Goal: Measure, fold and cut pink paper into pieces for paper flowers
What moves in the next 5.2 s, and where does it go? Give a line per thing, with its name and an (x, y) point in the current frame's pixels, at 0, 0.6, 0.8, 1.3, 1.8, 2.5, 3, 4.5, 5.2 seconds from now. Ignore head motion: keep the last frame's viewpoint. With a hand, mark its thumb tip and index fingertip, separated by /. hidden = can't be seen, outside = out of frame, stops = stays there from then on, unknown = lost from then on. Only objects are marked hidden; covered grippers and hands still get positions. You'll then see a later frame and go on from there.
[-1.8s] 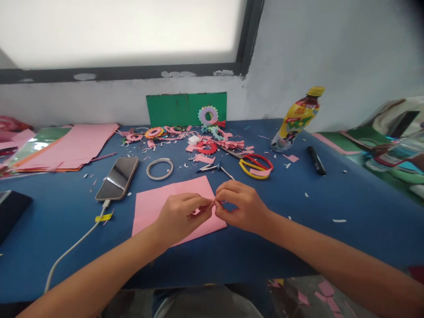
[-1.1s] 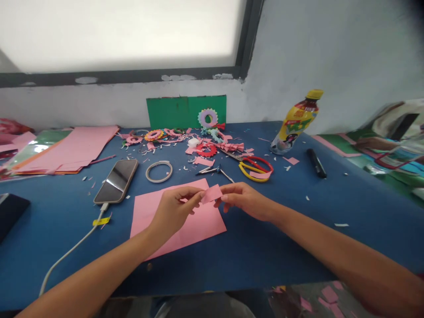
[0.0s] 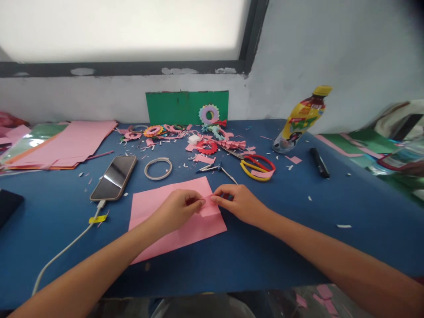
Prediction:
left hand: (204, 201)/(203, 211) (199, 200)/(194, 207) (199, 200)/(194, 205) (200, 210)/(201, 213) (204, 212)/(205, 215) (196, 222)/(204, 215) (197, 222)/(203, 212) (208, 243)/(214, 211) (203, 211)/(202, 217)
right hand: (212, 199)/(213, 204) (210, 201)/(214, 206) (210, 204)/(214, 208) (213, 209)/(210, 210) (214, 209)/(210, 211) (213, 208)/(210, 211) (213, 209)/(205, 205) (215, 215)/(210, 206) (213, 213)/(216, 216)

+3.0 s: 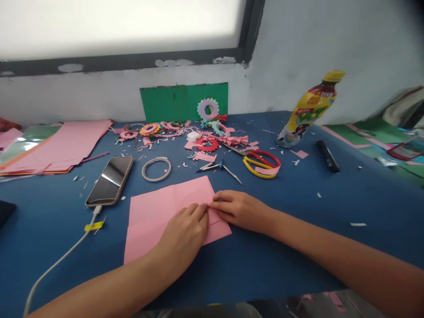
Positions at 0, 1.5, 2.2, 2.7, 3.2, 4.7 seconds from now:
left hand: (199, 225)/(205, 214) (212, 249)/(217, 214) (205, 214)/(204, 221) (204, 212)/(202, 215) (205, 216)/(203, 217) (204, 220)/(203, 223)
right hand: (215, 211)/(207, 207) (218, 217)/(213, 208) (215, 215)/(219, 218) (214, 213)/(218, 213) (214, 211)/(218, 212) (221, 220)/(219, 220)

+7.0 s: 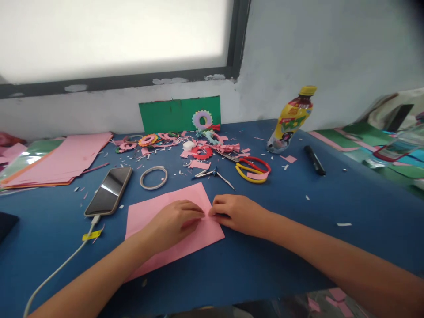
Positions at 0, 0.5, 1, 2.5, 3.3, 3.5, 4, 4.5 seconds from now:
small folded pink paper piece: (207, 216) (207, 218) (206, 213) (207, 226) (207, 228) (205, 225) (205, 229) (206, 229)
left hand: (197, 221)/(207, 221) (201, 226)/(205, 227) (205, 215)/(210, 214) (196, 228)/(206, 234) (196, 229)/(199, 237) (192, 228)/(198, 233) (196, 229)/(200, 237) (191, 235)/(199, 232)
right hand: (214, 217)/(209, 218) (213, 221)/(213, 220) (211, 213)/(211, 214) (217, 226)/(209, 231) (220, 232)/(214, 233) (218, 230)/(214, 233) (215, 227)/(214, 231) (215, 228)/(214, 230)

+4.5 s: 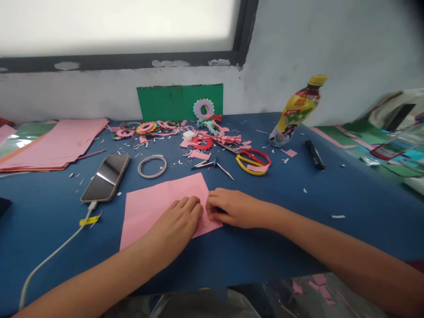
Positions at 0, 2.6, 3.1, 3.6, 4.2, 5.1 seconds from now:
left hand: (190, 222)/(197, 220) (191, 229)/(199, 233) (191, 230)/(200, 232) (194, 227)/(196, 231) (194, 218)/(201, 221) (209, 214)/(204, 220)

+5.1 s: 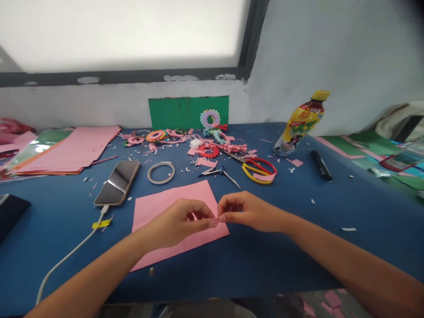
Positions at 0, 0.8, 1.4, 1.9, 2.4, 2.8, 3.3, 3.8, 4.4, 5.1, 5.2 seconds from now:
small folded pink paper piece: (217, 220) (216, 218) (218, 216) (216, 209) (217, 211) (215, 215) (216, 216) (215, 215) (215, 213) (217, 210) (218, 210)
left hand: (220, 220)/(214, 227) (217, 216)/(216, 224) (220, 213)/(217, 222) (218, 211)/(214, 209) (216, 213)/(218, 215) (219, 218)/(218, 221) (219, 217)/(218, 223) (221, 216)/(217, 222) (220, 212)/(220, 214) stops
right hand: (218, 219)/(219, 219) (219, 217)/(218, 219) (216, 217)/(221, 213) (217, 220)/(216, 215) (221, 216)/(221, 222) (220, 221)/(221, 227) (217, 220)/(218, 232) (216, 219)/(220, 235) (214, 214)/(218, 232) (216, 211)/(218, 225) (217, 211)/(219, 226)

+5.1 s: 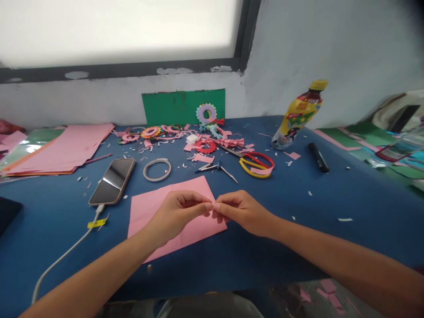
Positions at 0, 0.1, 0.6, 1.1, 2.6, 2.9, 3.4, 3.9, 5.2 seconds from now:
left hand: (216, 207)/(214, 209) (215, 207)/(214, 210) (210, 200)/(208, 203) (214, 208)/(213, 207) stops
right hand: (212, 207)/(215, 221) (213, 207)/(216, 221) (214, 214)/(209, 204) (211, 203)/(216, 206) (212, 207)/(210, 210) (209, 208)/(208, 209) (209, 205)/(209, 209) (208, 205)/(208, 208) (206, 199)/(213, 211)

